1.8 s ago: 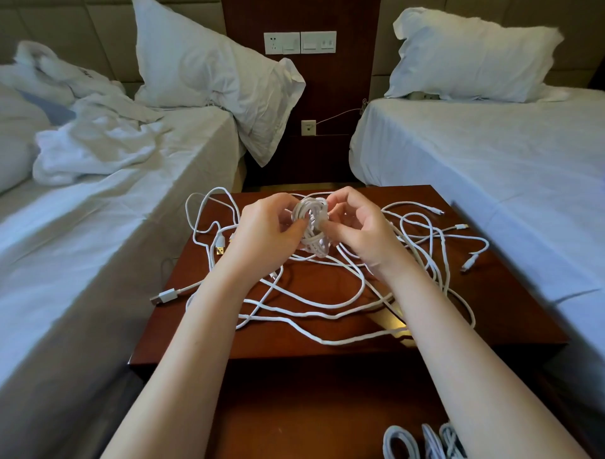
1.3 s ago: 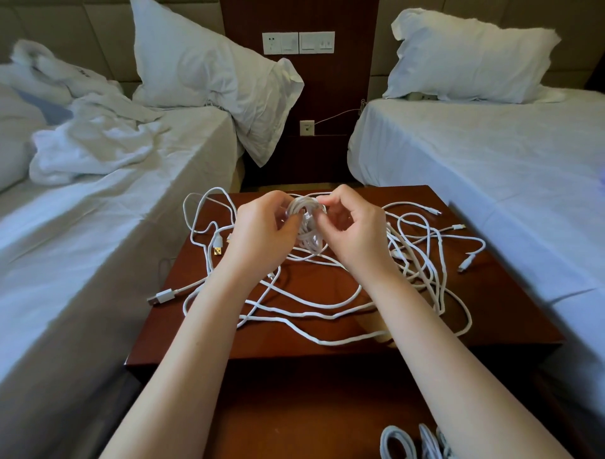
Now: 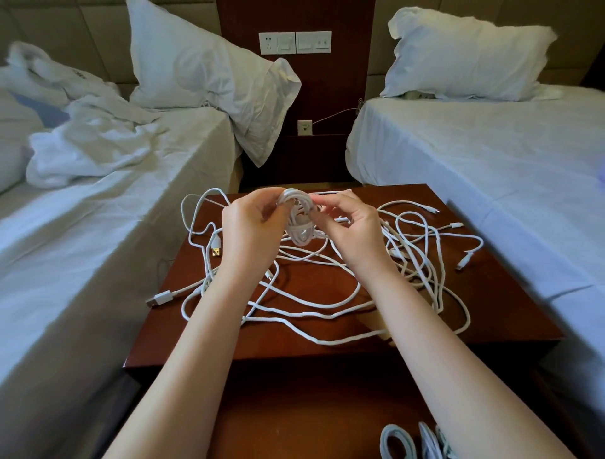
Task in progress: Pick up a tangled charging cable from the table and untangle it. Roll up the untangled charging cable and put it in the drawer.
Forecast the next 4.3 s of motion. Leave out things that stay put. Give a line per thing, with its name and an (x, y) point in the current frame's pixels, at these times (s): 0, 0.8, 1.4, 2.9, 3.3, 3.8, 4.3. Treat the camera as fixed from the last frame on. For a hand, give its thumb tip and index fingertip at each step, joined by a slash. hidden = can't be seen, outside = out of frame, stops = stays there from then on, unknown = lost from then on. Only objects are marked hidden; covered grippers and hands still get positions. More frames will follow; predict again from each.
coiled white charging cable: (298, 216) (296, 235) (324, 354) (366, 447) stops
left hand: (286, 198)/(293, 187) (279, 227)/(285, 226) (302, 346)/(304, 336) outside/(364, 416) outside/(352, 382) (312, 347)/(316, 373) (267, 201)/(267, 225)
right hand: (307, 208)/(307, 193) (290, 259)/(302, 213) (320, 388)/(322, 333) (376, 371)/(370, 378) (367, 364)/(362, 371) (312, 280)/(305, 273) (296, 239)/(291, 241)

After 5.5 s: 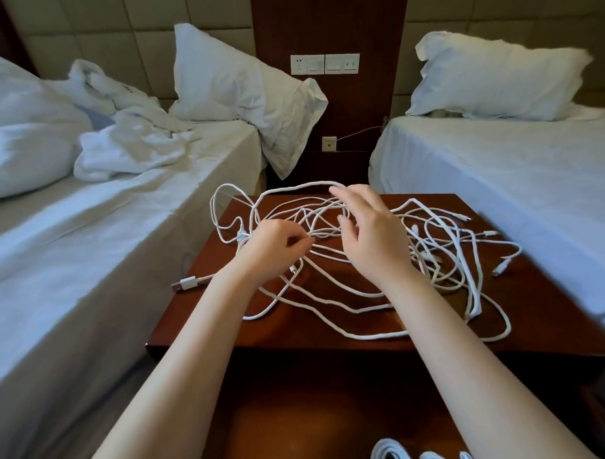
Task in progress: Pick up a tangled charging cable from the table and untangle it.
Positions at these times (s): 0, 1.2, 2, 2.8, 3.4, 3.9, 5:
long white charging cable: (276, 299) (276, 299) (276, 299) (276, 299) (276, 299) (276, 299) (259, 204)
tangle of white cables: (364, 248) (368, 237) (374, 240) (381, 242) (382, 242) (384, 243) (387, 240)
left hand: (312, 239)/(309, 250) (265, 253)/(265, 252) (272, 201)/(264, 219) (274, 198)/(264, 218) (260, 256)/(257, 257) (241, 243)/(238, 248) (242, 183)/(234, 193)
right hand: (343, 214)/(333, 189) (328, 252)/(329, 258) (290, 231)/(281, 213) (290, 256)/(291, 253) (310, 257)/(303, 242) (318, 253)/(318, 250) (318, 247)/(316, 234)

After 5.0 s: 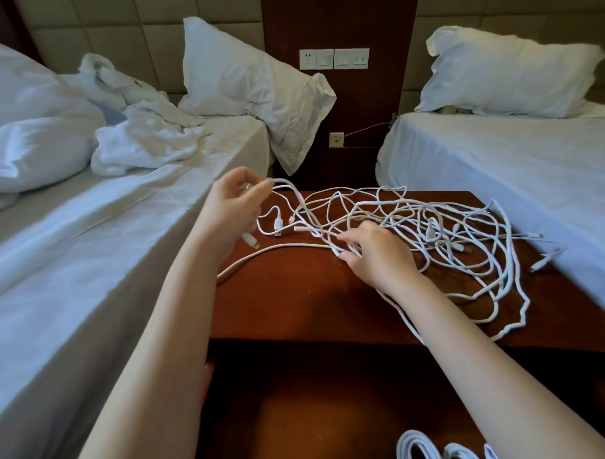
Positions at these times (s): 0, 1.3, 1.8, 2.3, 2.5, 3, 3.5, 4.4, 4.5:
long white charging cable: (301, 201) (295, 225) (326, 220) (344, 206) (364, 224) (332, 204) (284, 243) (322, 253) (322, 260)
tangle of white cables: (416, 237) (435, 238) stops
left hand: (268, 180)/(261, 190) (288, 154)/(302, 169) (301, 187)/(292, 215) (327, 188)/(319, 235) (370, 243)/(346, 269) (340, 169)/(351, 198) (255, 176)/(271, 197) (330, 239)/(316, 269) (332, 257)/(323, 277)
right hand: (339, 244)/(335, 230) (293, 263)/(307, 280) (345, 216)/(344, 229) (348, 200)/(341, 210) (362, 201)/(343, 195) (309, 253)/(313, 268) (309, 262)/(322, 271) (335, 228)/(331, 232) (332, 229)/(327, 236)

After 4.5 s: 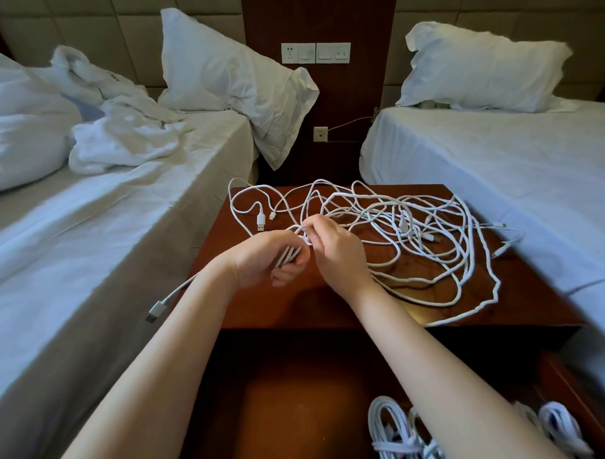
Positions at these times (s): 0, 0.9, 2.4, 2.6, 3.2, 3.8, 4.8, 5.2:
long white charging cable: (291, 252) (265, 243) (295, 272) (282, 257) (236, 222) (251, 215) (283, 249) (272, 222)
left hand: (309, 249)/(300, 268) (261, 221)/(264, 230) (318, 256)/(292, 285) (298, 234)/(282, 264) (246, 189)/(240, 226) (264, 206)/(279, 235) (311, 223)/(280, 255) (296, 229)/(270, 243)
right hand: (309, 223)/(305, 230) (289, 275)/(291, 280) (312, 248)/(303, 245) (312, 247)/(311, 259) (302, 256)/(301, 255) (306, 262)/(306, 266) (329, 239)/(323, 241) (335, 234)/(330, 228)

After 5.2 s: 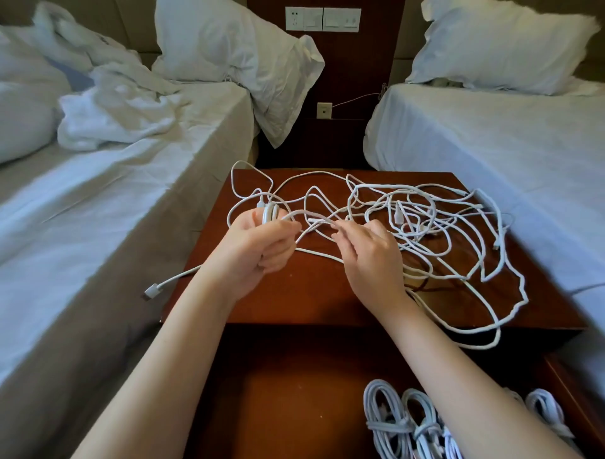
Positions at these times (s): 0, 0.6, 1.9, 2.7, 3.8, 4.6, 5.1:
long white charging cable: (274, 216) (299, 250) (214, 207) (299, 266) (262, 201) (246, 187) (224, 203)
left hand: (300, 228)/(273, 242) (315, 231)/(325, 250) (223, 195)/(248, 216) (328, 242)/(308, 274) (277, 176)/(269, 208) (263, 175)/(272, 180) (241, 196)/(248, 215)
right hand: (340, 228)/(334, 221) (329, 239)/(323, 236) (325, 244)/(325, 247) (339, 230)/(338, 242) (332, 214)/(334, 211) (327, 250)/(330, 247) (353, 230)/(352, 232)

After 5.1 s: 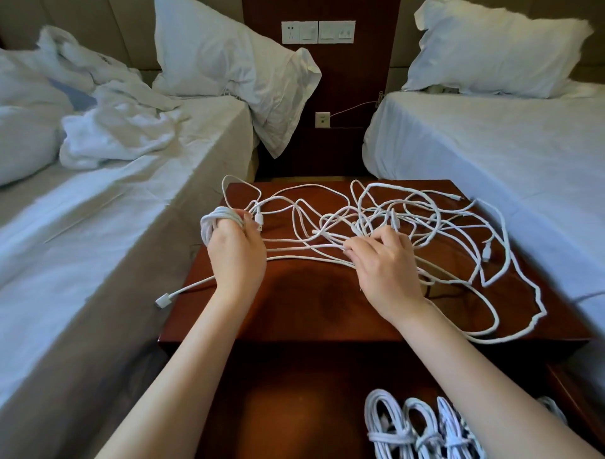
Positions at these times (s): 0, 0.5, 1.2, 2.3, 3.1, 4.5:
long white charging cable: (221, 220) (299, 255) (282, 247) (266, 199) (265, 200) (257, 215)
left hand: (237, 212)/(245, 230) (324, 249)/(302, 282) (301, 226)/(292, 257) (255, 171)/(269, 181) (287, 194)/(308, 209) (269, 206)/(268, 235)
right hand: (349, 243)/(349, 245) (365, 232)/(364, 230) (341, 249)/(337, 252) (338, 258)/(340, 255) (338, 246)/(337, 248) (312, 251)/(311, 238)

